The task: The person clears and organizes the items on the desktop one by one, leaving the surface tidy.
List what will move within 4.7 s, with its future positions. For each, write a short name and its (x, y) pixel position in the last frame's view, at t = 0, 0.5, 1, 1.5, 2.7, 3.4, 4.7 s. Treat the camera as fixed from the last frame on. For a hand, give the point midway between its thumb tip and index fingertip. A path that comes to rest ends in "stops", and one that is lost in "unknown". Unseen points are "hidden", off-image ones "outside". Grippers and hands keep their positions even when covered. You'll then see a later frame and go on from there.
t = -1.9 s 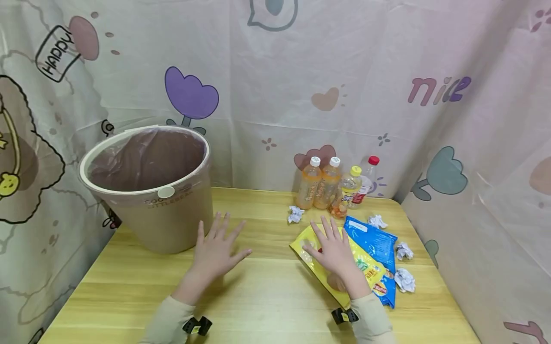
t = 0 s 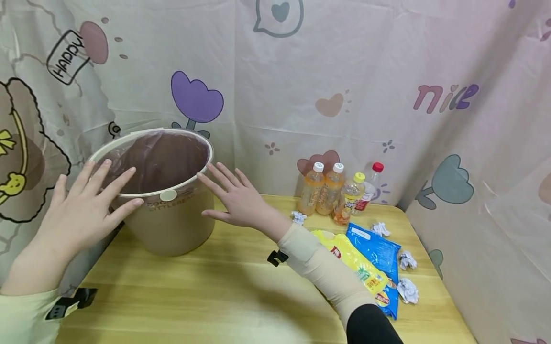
beige trash bin with liner: (159, 192) (159, 192) (163, 191) (168, 193) (206, 200) (229, 200) (235, 201)
left hand: (126, 183) (109, 167) unknown

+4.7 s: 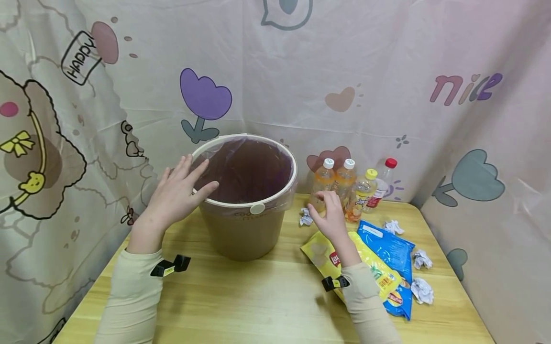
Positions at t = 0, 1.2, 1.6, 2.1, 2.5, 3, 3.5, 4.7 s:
crumpled white paper ball: (306, 217) (306, 217) (306, 217) (306, 217) (308, 217) (309, 215) (311, 212) (313, 200)
right hand: (307, 201) (302, 216) (303, 221) (304, 221) (305, 220) (308, 218) (309, 216) (313, 204)

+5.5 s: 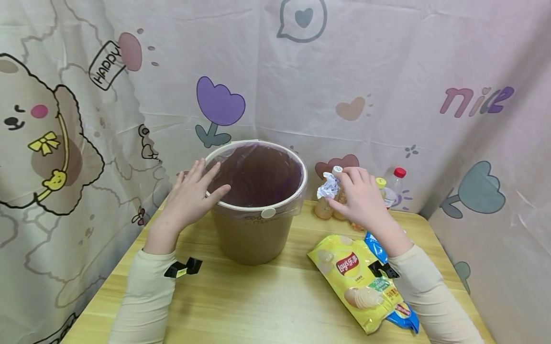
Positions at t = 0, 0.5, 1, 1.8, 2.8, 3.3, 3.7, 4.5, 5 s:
crumpled white paper ball: (328, 186) (322, 172) (302, 157) (266, 142) (246, 160) hidden hidden hidden hidden
right hand: (328, 189) (320, 175) (300, 160) (265, 145) (243, 159) (243, 158) (255, 161) (292, 158) (311, 181)

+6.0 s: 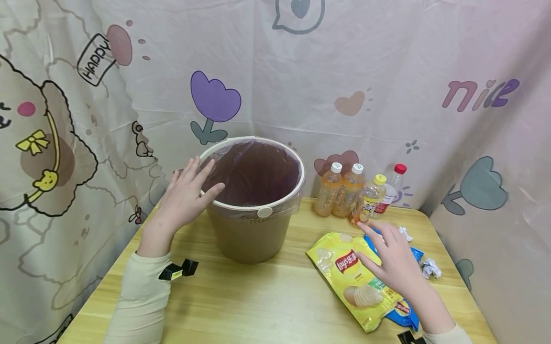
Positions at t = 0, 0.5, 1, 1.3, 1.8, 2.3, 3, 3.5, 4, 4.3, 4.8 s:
yellow Lay's chip bag: (355, 277) (355, 277) (355, 277) (355, 277) (353, 274) (352, 272) (351, 270) (351, 268) (351, 264) (351, 261) (349, 257)
right hand: (353, 241) (371, 272) (371, 301) (369, 307) (368, 309) (360, 307) (359, 304) (362, 299) (364, 292) (366, 286) (366, 276)

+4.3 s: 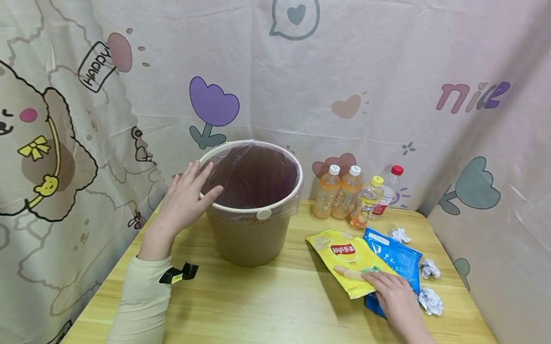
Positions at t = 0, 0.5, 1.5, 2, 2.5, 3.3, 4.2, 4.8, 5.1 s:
yellow Lay's chip bag: (350, 261) (348, 257) (352, 238) (356, 227) (363, 210) (365, 187) (322, 190) (292, 195) (278, 194)
right hand: (365, 287) (366, 277) (375, 257) (380, 246) (388, 231) (392, 206) (340, 199) (311, 194) (298, 192)

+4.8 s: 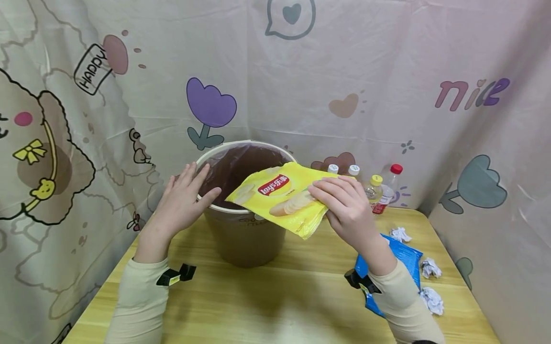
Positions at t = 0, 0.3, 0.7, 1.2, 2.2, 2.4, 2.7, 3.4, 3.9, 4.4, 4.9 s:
yellow Lay's chip bag: (284, 196) (270, 196) (263, 195) (257, 192) (251, 194) (275, 198) stops
right hand: (308, 194) (295, 193) (285, 191) (271, 199) (261, 198) (261, 199) (265, 204) (294, 214) (321, 226) (348, 247) (364, 275)

